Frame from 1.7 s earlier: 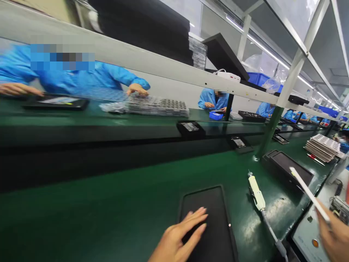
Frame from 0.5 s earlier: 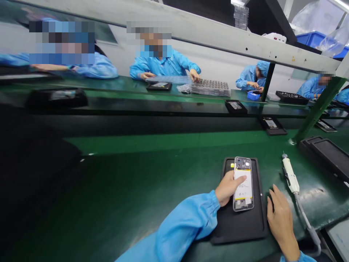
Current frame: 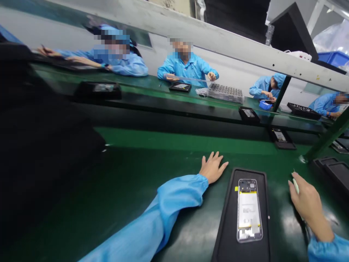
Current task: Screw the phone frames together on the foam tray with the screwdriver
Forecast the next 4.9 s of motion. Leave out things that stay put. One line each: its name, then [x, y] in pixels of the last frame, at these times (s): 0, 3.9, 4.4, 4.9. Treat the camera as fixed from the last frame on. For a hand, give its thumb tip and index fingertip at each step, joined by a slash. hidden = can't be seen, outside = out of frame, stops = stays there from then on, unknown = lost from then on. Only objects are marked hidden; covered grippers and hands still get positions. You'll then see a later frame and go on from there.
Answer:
right hand: [292, 182]/[292, 175] outside unknown

